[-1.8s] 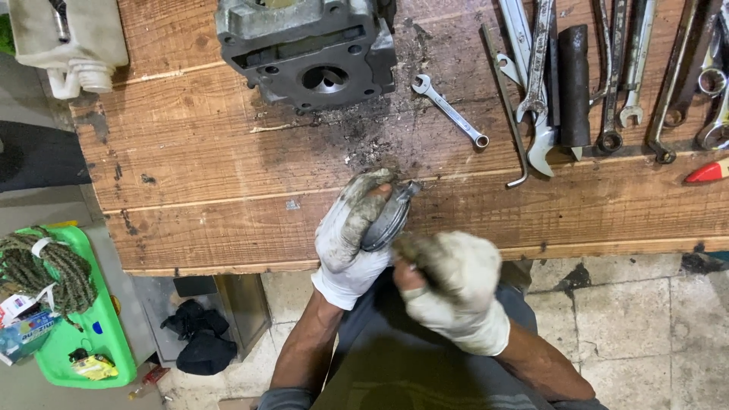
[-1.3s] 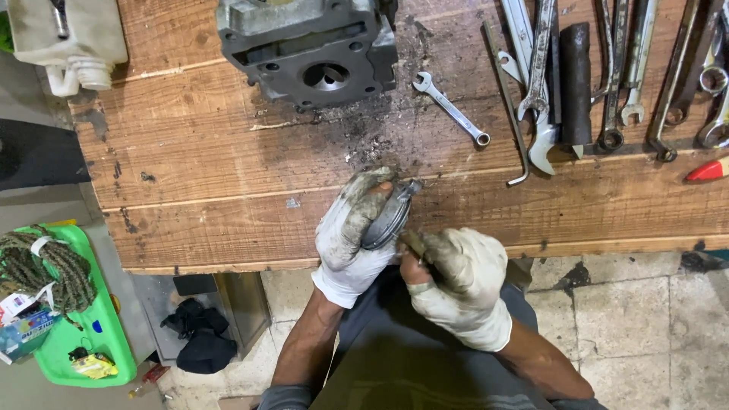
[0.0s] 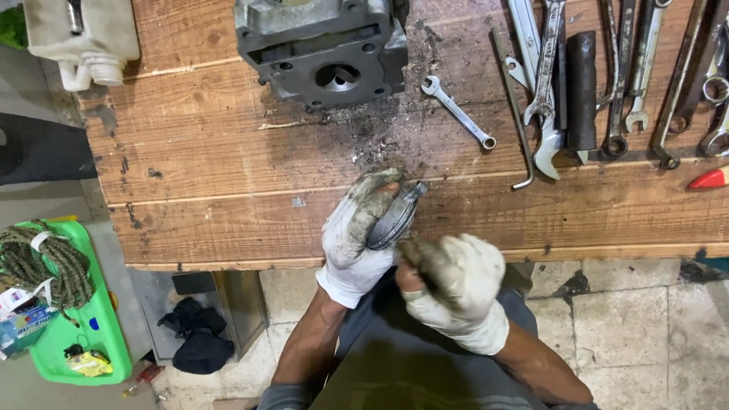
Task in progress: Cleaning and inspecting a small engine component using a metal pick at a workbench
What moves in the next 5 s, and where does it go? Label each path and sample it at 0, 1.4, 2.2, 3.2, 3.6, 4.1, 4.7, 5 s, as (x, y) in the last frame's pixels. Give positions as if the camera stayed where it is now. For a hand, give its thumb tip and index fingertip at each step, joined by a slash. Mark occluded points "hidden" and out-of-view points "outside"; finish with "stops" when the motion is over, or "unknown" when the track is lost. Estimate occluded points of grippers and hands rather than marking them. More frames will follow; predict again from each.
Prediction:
round grey metal engine cover: (394, 218) (394, 219) (396, 219) (399, 217) (405, 217) stops
thin metal pick: (400, 245) (419, 223) (431, 197) (437, 204) (424, 232) (432, 218) (432, 223) (439, 211)
left hand: (404, 211)/(400, 190) (412, 217)/(400, 190) (412, 215)/(402, 192) (422, 220)/(403, 185) (431, 215)/(413, 184) (434, 215)/(420, 185) stops
right hand: (404, 260)/(413, 256) (422, 244)/(427, 232) (436, 213)/(440, 212) (448, 217)/(446, 211) (431, 245)/(441, 239) (441, 227)/(448, 232) (434, 228)/(442, 236) (449, 215)/(453, 222)

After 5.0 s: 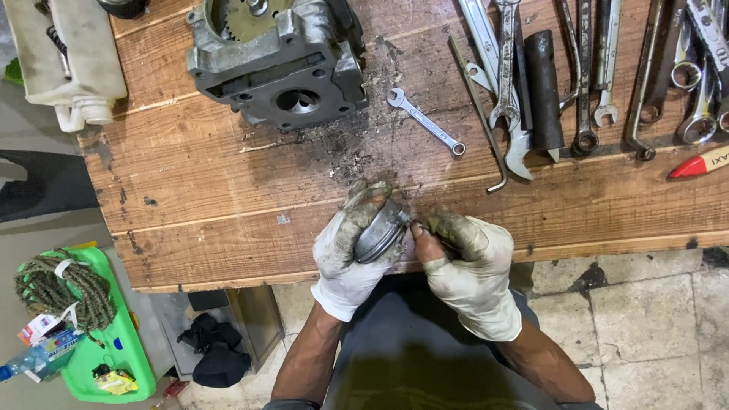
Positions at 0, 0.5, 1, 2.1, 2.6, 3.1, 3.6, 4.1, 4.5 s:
round grey metal engine cover: (380, 232) (381, 232) (382, 232) (378, 230) (378, 231) (359, 235) (349, 239) (358, 232) (365, 231)
thin metal pick: (410, 222) (409, 224) (409, 229) (408, 226) (413, 206) (406, 217) (397, 231) (387, 246) (383, 252)
left hand: (405, 227)/(385, 202) (403, 230)/(383, 204) (402, 227)/(384, 206) (399, 223)/(381, 199) (397, 224)/(378, 201) (384, 239)/(351, 207) (366, 255)/(334, 208) (382, 224)/(347, 204) (387, 223)/(361, 205)
right hand: (420, 225)/(424, 232) (419, 229)/(420, 244) (416, 236)/(417, 251) (411, 231)/(418, 240) (418, 213)/(419, 214) (401, 228)/(406, 190) (416, 218)/(417, 216) (414, 260)/(420, 233) (395, 267)/(395, 257)

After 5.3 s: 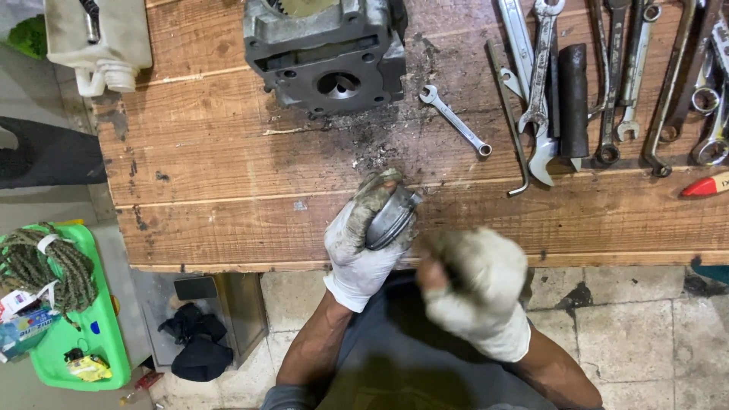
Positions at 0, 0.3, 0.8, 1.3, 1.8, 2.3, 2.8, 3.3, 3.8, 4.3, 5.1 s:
round grey metal engine cover: (391, 220) (391, 218) (392, 220) (390, 218) (388, 219) (381, 214) (378, 224) (373, 217) (373, 221) (379, 223) (379, 223)
thin metal pick: (417, 243) (418, 241) (420, 215) (403, 240) (416, 239) hidden hidden hidden (404, 232) (409, 222) (398, 242)
left hand: (415, 213)/(394, 186) (414, 213)/(393, 188) (414, 214)/(397, 188) (411, 213)/(392, 187) (412, 212)/(394, 186) (400, 218)/(374, 182) (402, 234)/(370, 187) (399, 222)/(368, 189) (399, 225)/(366, 198) (402, 228)/(378, 197) (402, 224)/(380, 195)
right hand: (431, 264)/(431, 257) (425, 262)/(427, 256) (429, 233)/(431, 229) (414, 261)/(418, 249) (426, 262)/(426, 257) (402, 220)/(422, 192) (411, 208)/(407, 187) (401, 217)/(404, 168) (418, 237)/(416, 230) (420, 233)/(422, 237) (404, 250)/(408, 254)

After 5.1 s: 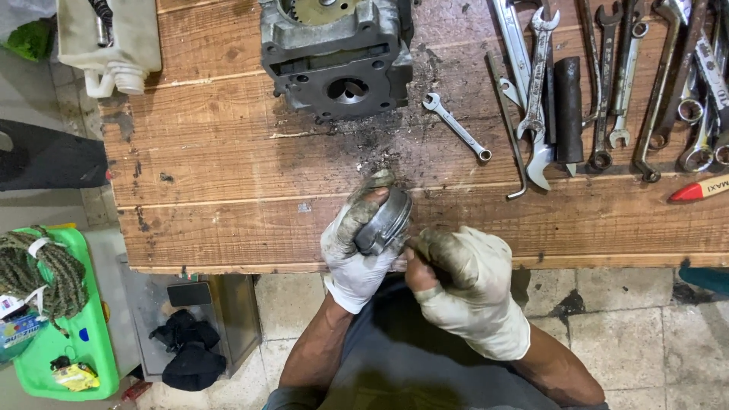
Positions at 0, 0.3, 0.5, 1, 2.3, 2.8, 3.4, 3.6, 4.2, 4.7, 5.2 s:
round grey metal engine cover: (384, 223) (383, 223) (382, 222) (381, 222) (379, 220) (371, 227) (369, 235) (367, 236) (364, 237) stops
thin metal pick: (403, 241) (408, 233) (406, 236) (401, 239) (384, 254) (399, 230) (399, 232) (396, 236) (393, 243) (394, 229) (394, 229)
left hand: (407, 224)/(386, 196) (406, 227)/(384, 197) (404, 225)/(383, 194) (403, 227)/(381, 196) (402, 222)/(380, 195) (402, 232)/(372, 203) (396, 231)/(375, 202) (391, 234)/(371, 206) (390, 237)/(368, 210) (386, 244)/(358, 210) (386, 239)/(365, 213)
right hand: (409, 249)/(413, 253) (412, 239)/(417, 248) (410, 242)/(415, 253) (410, 247)/(421, 250) (385, 268)/(392, 265) (405, 235)/(412, 247) (403, 238)/(407, 246) (398, 243)/(402, 254) (390, 245)/(395, 252) (399, 230)/(401, 242) (397, 235)/(402, 242)

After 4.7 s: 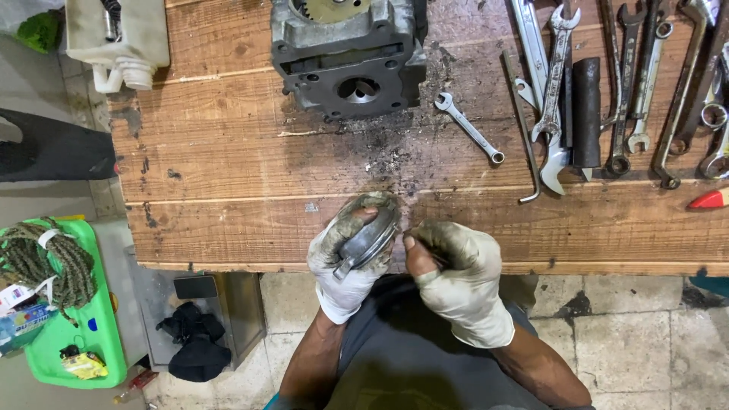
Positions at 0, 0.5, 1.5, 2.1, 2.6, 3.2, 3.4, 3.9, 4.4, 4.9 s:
round grey metal engine cover: (368, 240) (369, 242) (382, 247) (385, 248) (387, 250) (383, 249) (381, 249) (379, 247) stops
thin metal pick: (402, 232) (402, 233) (411, 235) (410, 246) (416, 242) (411, 247) (408, 250) (405, 255) (396, 249) (402, 229)
left hand: (395, 247)/(367, 212) (394, 242)/(373, 216) (402, 231)/(379, 207) (409, 235)/(385, 211) (410, 240)/(386, 215) unknown
right hand: (408, 234)/(409, 246) (406, 239)/(410, 246) (420, 238)/(421, 244) (413, 259)/(411, 266) (423, 252)/(422, 257) (414, 259)/(413, 265) (418, 259)/(415, 264) (412, 259)/(412, 267) (405, 250)/(402, 255) (412, 235)/(412, 235)

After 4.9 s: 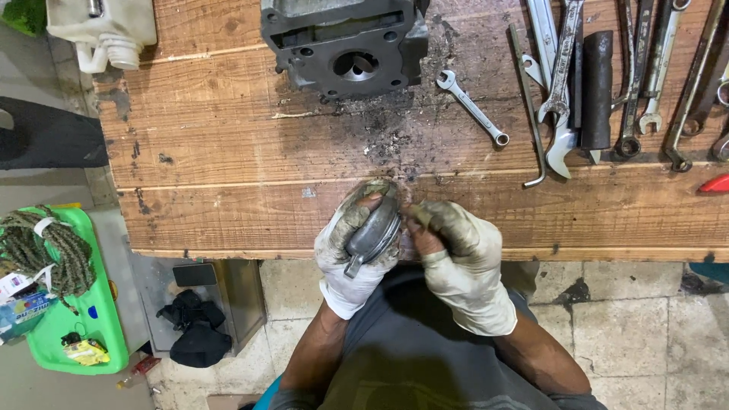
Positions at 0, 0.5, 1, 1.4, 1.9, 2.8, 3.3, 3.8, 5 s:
thin metal pick: (402, 214) (409, 221) (393, 249) (404, 232) (400, 244) (404, 234) (398, 245) (398, 254) (399, 248)
right hand: (413, 220)/(413, 221) (415, 231)/(413, 232) (395, 254)/(399, 256) (410, 241)/(409, 238) (417, 251)/(403, 250) (422, 254)/(421, 225) (411, 257)/(421, 243) (406, 267)/(420, 248) (410, 266)/(433, 264)

